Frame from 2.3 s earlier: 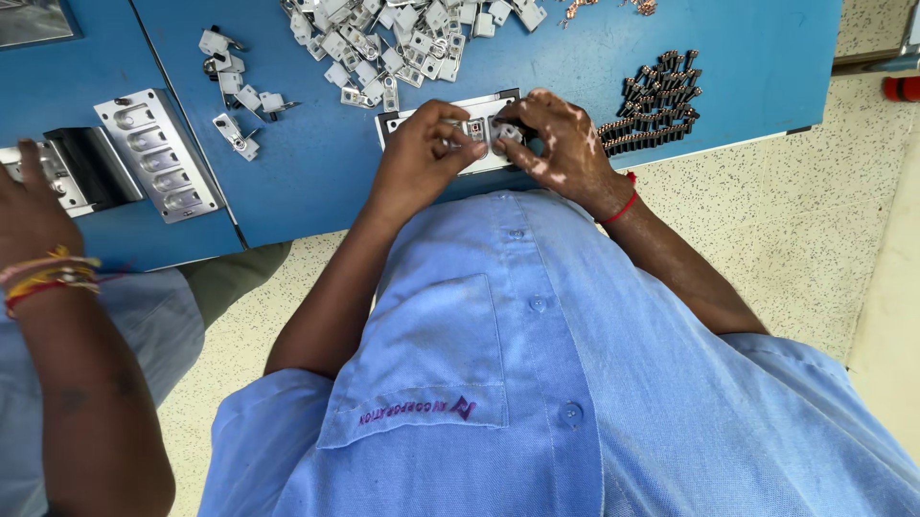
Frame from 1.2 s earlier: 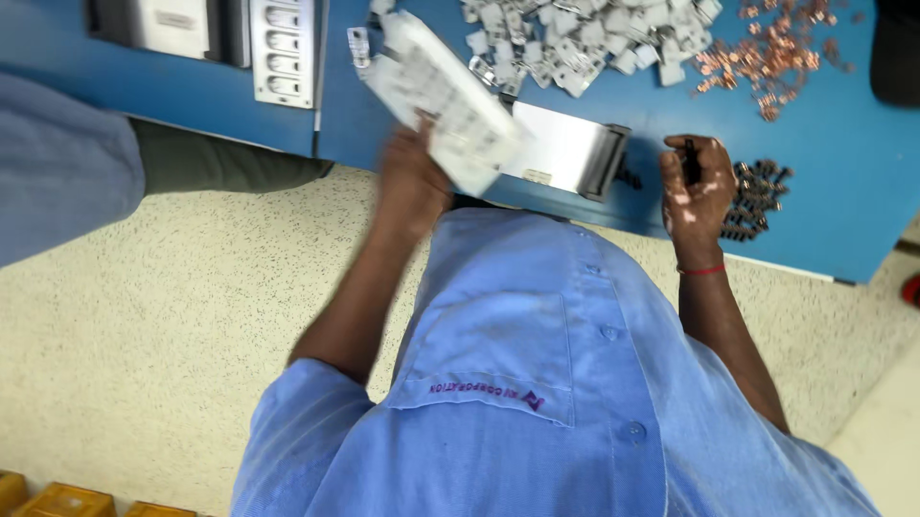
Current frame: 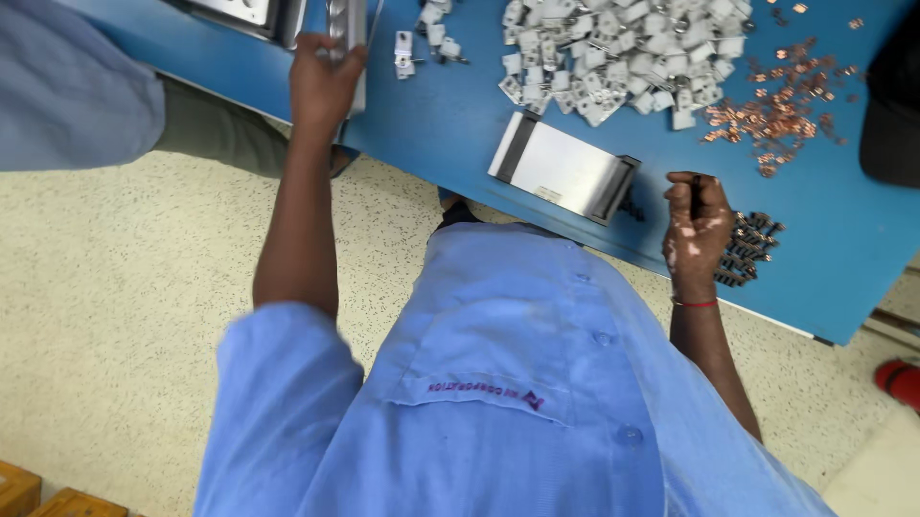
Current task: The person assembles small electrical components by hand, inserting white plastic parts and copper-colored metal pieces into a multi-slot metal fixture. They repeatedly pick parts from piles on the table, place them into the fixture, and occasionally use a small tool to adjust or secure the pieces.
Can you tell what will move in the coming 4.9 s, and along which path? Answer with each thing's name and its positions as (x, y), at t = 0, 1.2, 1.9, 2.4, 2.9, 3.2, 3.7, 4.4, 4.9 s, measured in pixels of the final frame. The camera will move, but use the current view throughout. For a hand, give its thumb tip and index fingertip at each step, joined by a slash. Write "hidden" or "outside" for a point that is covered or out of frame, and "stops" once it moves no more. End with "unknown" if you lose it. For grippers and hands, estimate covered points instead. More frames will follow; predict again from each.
five-slot metal plate: (345, 43) (571, 157) (550, 177) stops
black tweezers: (696, 198) hidden hidden hidden (606, 184) (617, 177) (606, 175) (591, 186) (610, 184)
small white plastic part: hidden hidden (472, 123) (512, 152) (555, 183) (559, 187) (567, 193) (542, 173) (506, 155)
small white plastic part: hidden hidden hidden hidden (584, 191) (595, 177) (581, 163) (572, 187) (587, 186)
left hand: (367, 54)/(335, 41) (536, 189)/(539, 191) (478, 123)/(473, 101) (536, 179)/(539, 157) (565, 203)/(561, 176) (585, 201)/(586, 185) (576, 174)/(578, 171) (562, 189)/(559, 169) (523, 174)/(522, 144)
right hand: (677, 183)/(676, 181) (584, 204)/(621, 136) (567, 189)/(570, 158) (540, 216)/(532, 175) (571, 199)/(579, 176) (579, 187)/(594, 167) (585, 180)/(585, 157) (569, 208)/(575, 167) (579, 208)/(596, 177)

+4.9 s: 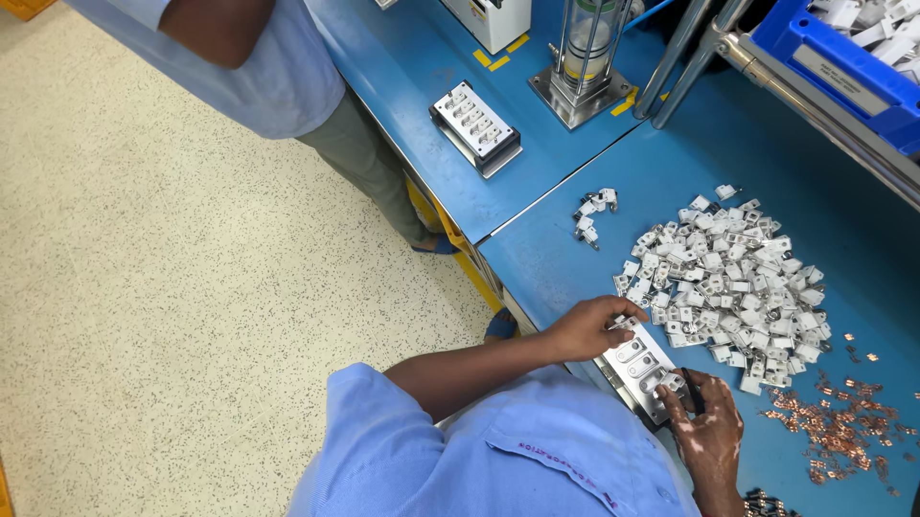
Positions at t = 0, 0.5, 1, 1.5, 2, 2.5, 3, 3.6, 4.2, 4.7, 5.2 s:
black tweezers: (691, 391) (686, 370) hidden hidden hidden hidden hidden (699, 374) (687, 378) (705, 375) (718, 380)
small white plastic part: (624, 323) (607, 304) (625, 320) (627, 330) (629, 339) (631, 348) stops
small white plastic part: (671, 382) (658, 365) (647, 353) (638, 345) (642, 348) hidden hidden (651, 353) stops
small white plastic part: hidden hidden hidden hidden hidden hidden hidden (657, 265) (659, 368) (666, 357) (655, 337)
left hand: (633, 342)/(642, 323) (613, 321)/(626, 301) (631, 327)/(649, 313) (633, 332)/(646, 319) (636, 327)/(645, 319) (631, 259)/(639, 226) (623, 236)/(643, 218) (650, 274)/(665, 260) (657, 390)/(668, 371) (669, 384)/(666, 366) (676, 379)/(679, 374)
right hand: (660, 393)/(681, 380) (660, 374)/(683, 366) (644, 351)/(666, 342) (635, 343)/(658, 336) (639, 346)/(660, 334) (636, 356)/(651, 338) (643, 376)/(659, 357) (679, 359)/(689, 348) (669, 388)/(678, 363) (676, 388)/(690, 368) (694, 384)/(701, 371)

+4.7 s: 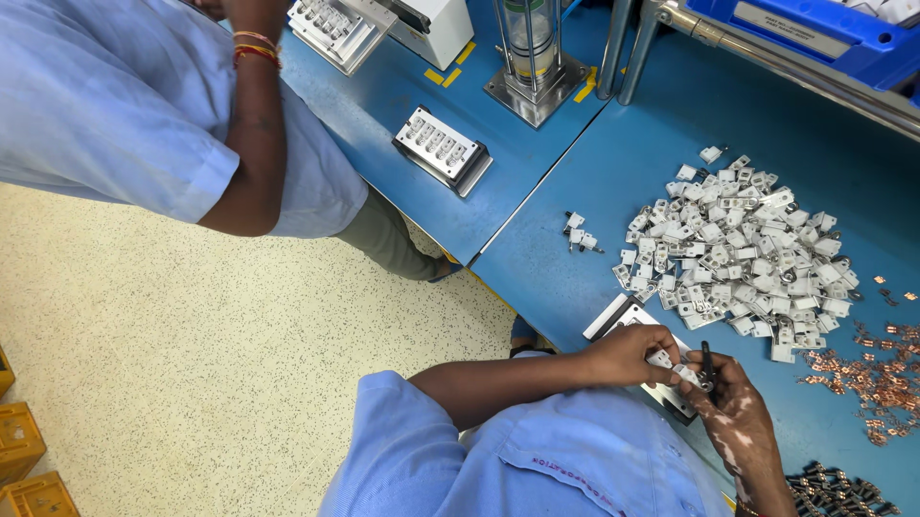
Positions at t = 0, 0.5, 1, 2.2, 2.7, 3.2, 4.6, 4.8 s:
black tweezers: (707, 368) (718, 374) (738, 380) (741, 391) (765, 410) (771, 413) (722, 381) (734, 386)
small white plastic part: (660, 359) (641, 339) (623, 321) (673, 349) stops
small white plastic part: (686, 375) (693, 370) (716, 374) (713, 376) (701, 362) stops
small white plastic part: hidden hidden hidden (615, 242) (615, 242) hidden (706, 353) (648, 274)
left hand: (672, 384)/(668, 364) (679, 377)/(683, 369) (628, 335)/(637, 320) (674, 358)/(687, 346) (675, 359)/(689, 344) (632, 281)/(642, 260) (691, 371)/(707, 346) (640, 285)/(645, 261)
right hand: (679, 388)/(690, 362) (692, 384)/(699, 366) (705, 380)/(726, 371) (712, 385)/(725, 374) (753, 393)/(744, 388) (758, 396)/(747, 393) (710, 374)/(719, 371) (724, 375)/(734, 376)

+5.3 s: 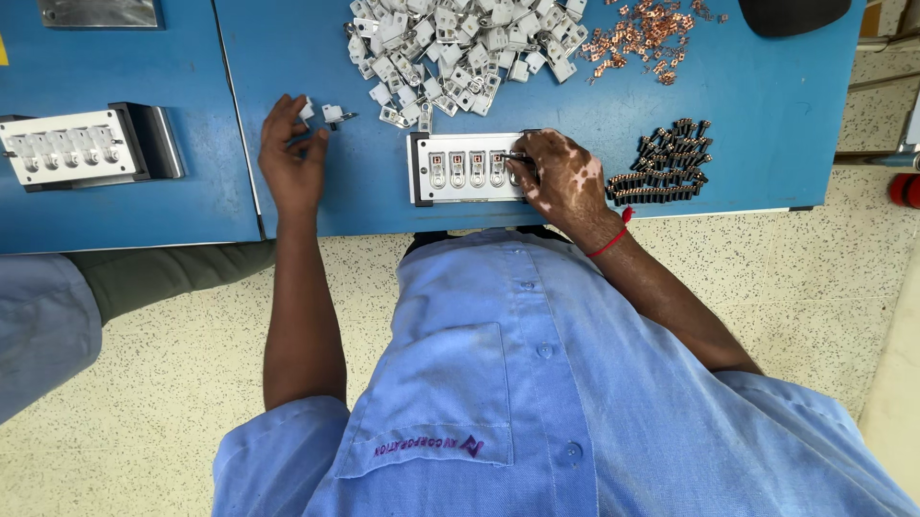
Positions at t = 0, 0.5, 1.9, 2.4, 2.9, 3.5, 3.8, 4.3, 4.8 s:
five-slot metal plate: (476, 168) (476, 168) (150, 131) (159, 141) (159, 141) (159, 141) (159, 141) (159, 141) hidden
black tweezers: (520, 159) (545, 154) (551, 173) (617, 128) (619, 123) (621, 118) (622, 116) (606, 128) (576, 236)
small white plastic part: (438, 169) (438, 169) (88, 138) (108, 140) (108, 140) (108, 140) (108, 140) hidden hidden
small white plastic part: (457, 168) (457, 168) (125, 131) (136, 140) (136, 140) (136, 140) (136, 140) hidden hidden
small white plastic part: (477, 167) (477, 167) (158, 126) (163, 139) (163, 139) (163, 139) (163, 139) hidden hidden
small white plastic part: (497, 167) (497, 167) (181, 127) (189, 137) (189, 137) (189, 137) (189, 137) (189, 137) hidden
small white plastic part: (512, 165) (509, 163) (209, 125) (214, 137) (214, 137) (214, 137) (214, 137) (214, 137) hidden
small white plastic part: (305, 111) (324, 40) (305, 33) stops
left hand: (325, 135)/(303, 97) (317, 55)/(307, 24) (163, 133)/(173, 128) (270, 170)/(256, 169) (558, 184)/(565, 180) (554, 191)/(560, 190) (552, 188)/(557, 190) (538, 178)/(532, 168) (515, 194)/(508, 185)
right hand: (509, 163)/(520, 150) (530, 156)/(539, 144) (526, 175)/(542, 161) (590, 125)/(598, 125) (626, 84)/(620, 63) (648, 120)/(635, 108) (629, 128)/(631, 112) (592, 141)/(607, 134) (566, 259)/(561, 249)

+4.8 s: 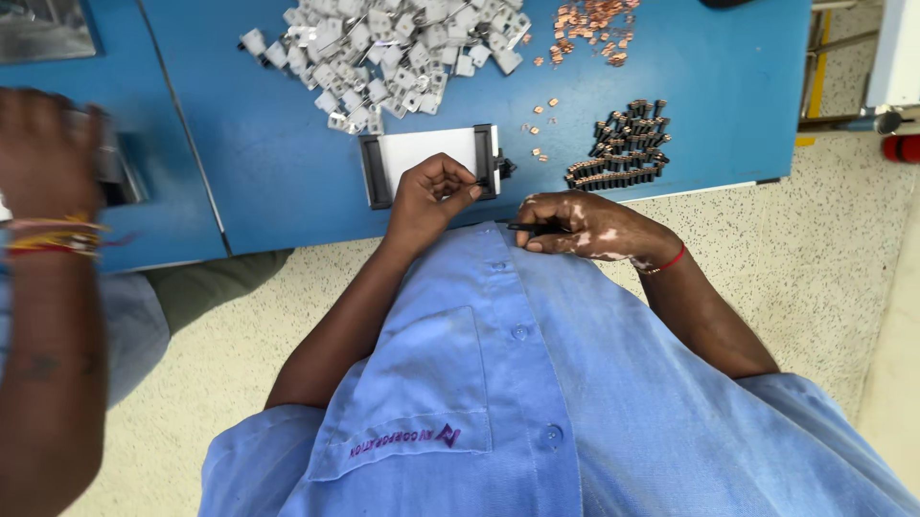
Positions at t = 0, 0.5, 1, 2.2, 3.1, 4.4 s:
black tweezers: (536, 227) (487, 175) (507, 157) (496, 208) (497, 185) (488, 167)
small white plastic part: hidden hidden hidden hidden (338, 183) (461, 174)
left hand: (478, 192)/(470, 183) (465, 198)/(457, 190) (460, 192)/(450, 186) (395, 184)/(390, 176) (348, 196)/(333, 180) (459, 191)/(457, 166)
right hand: (528, 251)/(524, 241) (476, 193)/(483, 157) (472, 189)/(488, 167) (487, 216)/(481, 219) (478, 204)/(482, 189) (485, 183)/(487, 176)

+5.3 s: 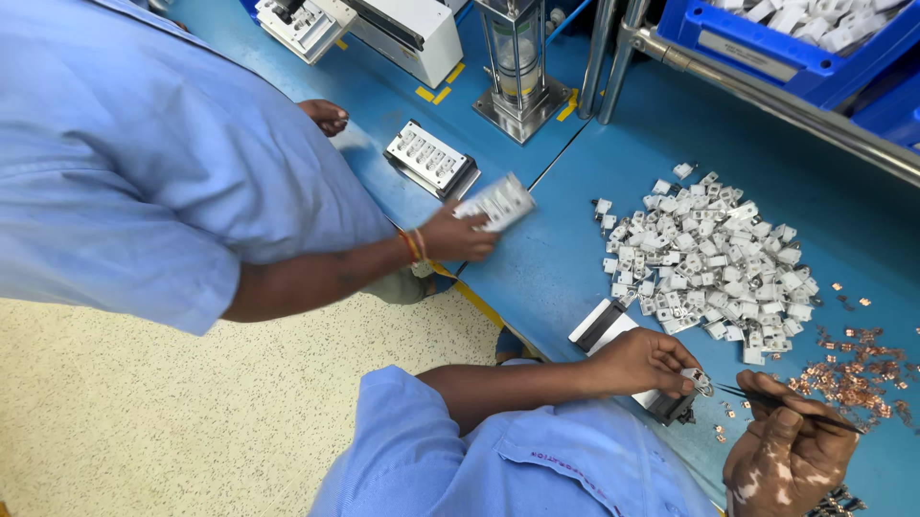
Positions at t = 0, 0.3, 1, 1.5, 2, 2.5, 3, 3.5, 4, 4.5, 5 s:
five-slot metal plate: (496, 205) (496, 205) (496, 205) (496, 205) (496, 205) (496, 205) (496, 205) (496, 205) (520, 224) (629, 354) (634, 354)
black tweezers: (786, 408) (784, 407) (775, 405) (778, 392) (810, 394) (820, 412) (771, 390) (683, 383) (714, 398) (777, 418) (719, 387)
small white plastic part: (696, 381) (700, 380) (700, 381) (691, 370) (723, 366) (742, 385) (683, 379) (662, 379) (698, 397) (755, 405) (704, 377)
left hand: (688, 388)/(696, 372) (694, 391)/(702, 375) (693, 390)/(699, 374) (683, 379)/(697, 364) (716, 377)/(728, 363) (733, 391)/(746, 380) (680, 387)/(689, 377) (623, 332)/(632, 315) (561, 233)/(548, 199) (632, 337)/(637, 343) (633, 344)/(637, 347)
right hand: (786, 411)/(785, 415) (783, 413)/(780, 417) (774, 408)/(770, 412) (782, 400)/(788, 398) (820, 400)/(830, 397) (819, 416)/(825, 411) (757, 388)/(752, 381) (652, 391)/(660, 370) (685, 401)/(698, 393) (737, 402)/(759, 402) (697, 382)/(713, 372)

